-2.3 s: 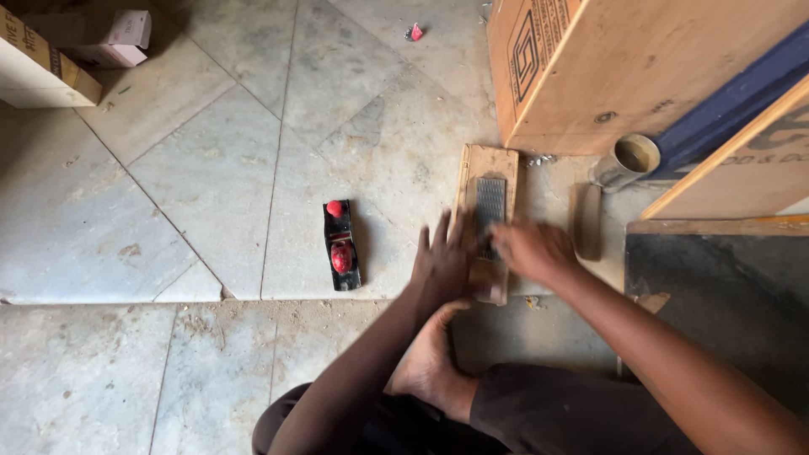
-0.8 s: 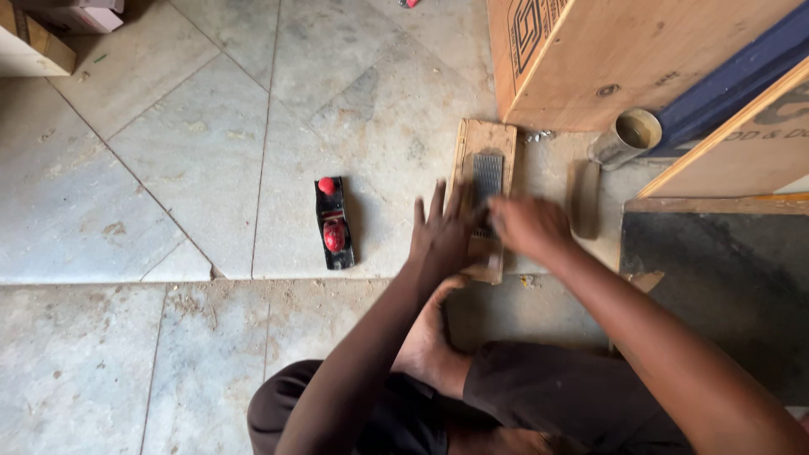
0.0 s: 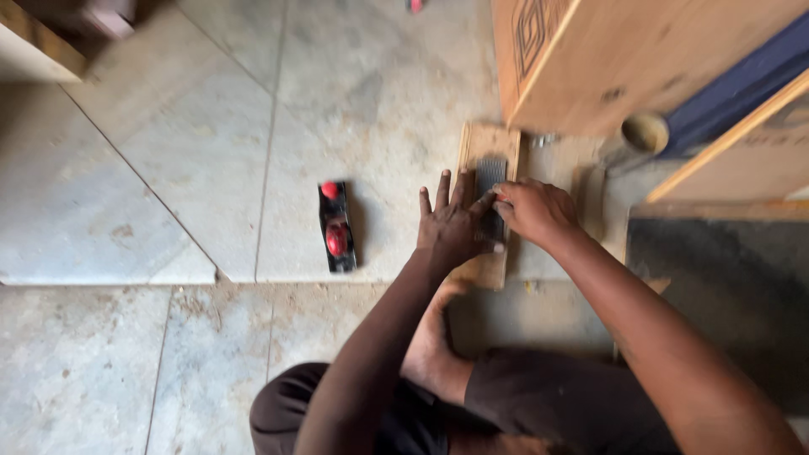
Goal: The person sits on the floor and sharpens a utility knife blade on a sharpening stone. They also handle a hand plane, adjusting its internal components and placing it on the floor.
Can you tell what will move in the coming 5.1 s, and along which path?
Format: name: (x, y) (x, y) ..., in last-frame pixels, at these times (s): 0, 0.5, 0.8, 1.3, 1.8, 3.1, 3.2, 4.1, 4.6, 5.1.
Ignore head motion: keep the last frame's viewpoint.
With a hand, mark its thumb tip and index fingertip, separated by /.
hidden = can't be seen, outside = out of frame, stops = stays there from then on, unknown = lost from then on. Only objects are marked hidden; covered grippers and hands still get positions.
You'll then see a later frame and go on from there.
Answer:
orange plane blade: (496, 207) (496, 207) (492, 236) (488, 233) (487, 236) (496, 220) (498, 230) (491, 223) (487, 230) (488, 229)
left hand: (502, 252)/(493, 187) (504, 248)/(496, 183) (488, 283)/(491, 219) (484, 280)/(486, 218) (480, 285)/(482, 220) (503, 261)/(485, 198) (501, 271)/(484, 208) (492, 271)/(481, 203) (489, 274)/(480, 208) (488, 260)/(482, 203)
right hand: (499, 203)/(497, 189) (501, 202)/(500, 188) (501, 236)/(499, 219) (498, 238)/(495, 218) (496, 239)/(491, 219) (510, 220)/(504, 198) (509, 233)/(499, 207) (500, 226)/(496, 206) (500, 235)/(494, 212) (496, 234)/(493, 213)

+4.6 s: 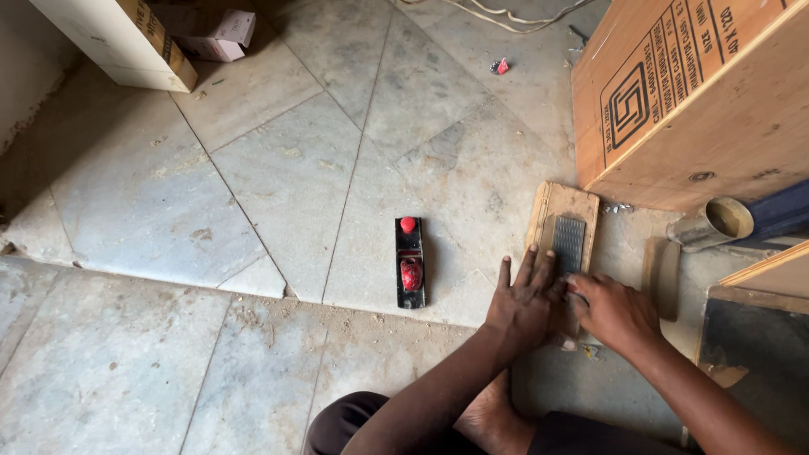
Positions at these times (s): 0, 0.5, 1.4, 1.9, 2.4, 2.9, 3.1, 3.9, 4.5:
orange plane blade: (568, 294) (569, 294) (571, 294) (642, 311) outside outside outside (680, 326) (631, 309)
left hand: (570, 341)/(564, 272) (569, 325)/(567, 267) (567, 338)/(569, 272) (597, 309)/(579, 274) outside/(632, 454) outside outside (663, 290)/(663, 294) (614, 280)/(616, 281)
right hand: (579, 301)/(574, 277) (577, 300)/(573, 278) (578, 298)/(575, 278) (669, 291)/(628, 286) outside/(621, 409) outside/(753, 429) outside (715, 318)/(667, 302) (666, 305)/(620, 291)

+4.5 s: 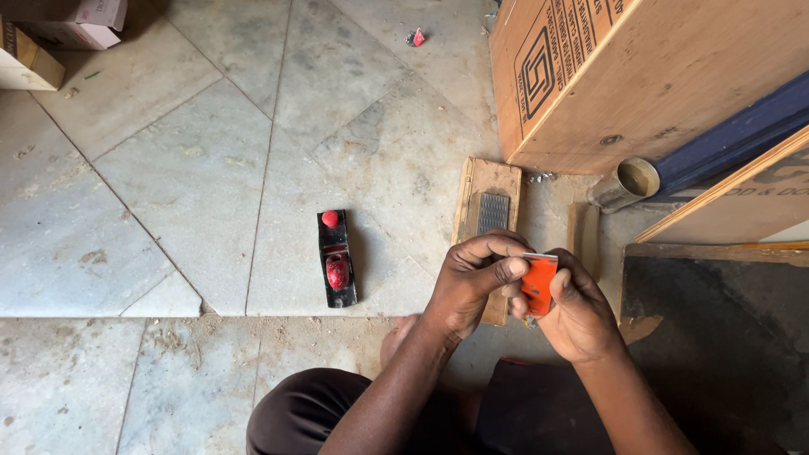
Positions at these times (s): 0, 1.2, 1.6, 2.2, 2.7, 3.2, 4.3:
orange plane blade: (538, 283) (488, 248) (493, 228) (492, 211) (497, 215) stops
left hand: (520, 258)/(523, 258) (495, 297)/(486, 249) (490, 269)/(491, 219) (491, 257)/(491, 208) (494, 260)/(496, 209) (500, 252)/(497, 208) (494, 259)/(495, 210)
right hand: (570, 275)/(530, 265) (506, 259)/(489, 238) (511, 237)/(489, 218) (502, 215)/(486, 209) (507, 218)/(491, 207) (507, 214)/(493, 203) (508, 217)/(489, 209)

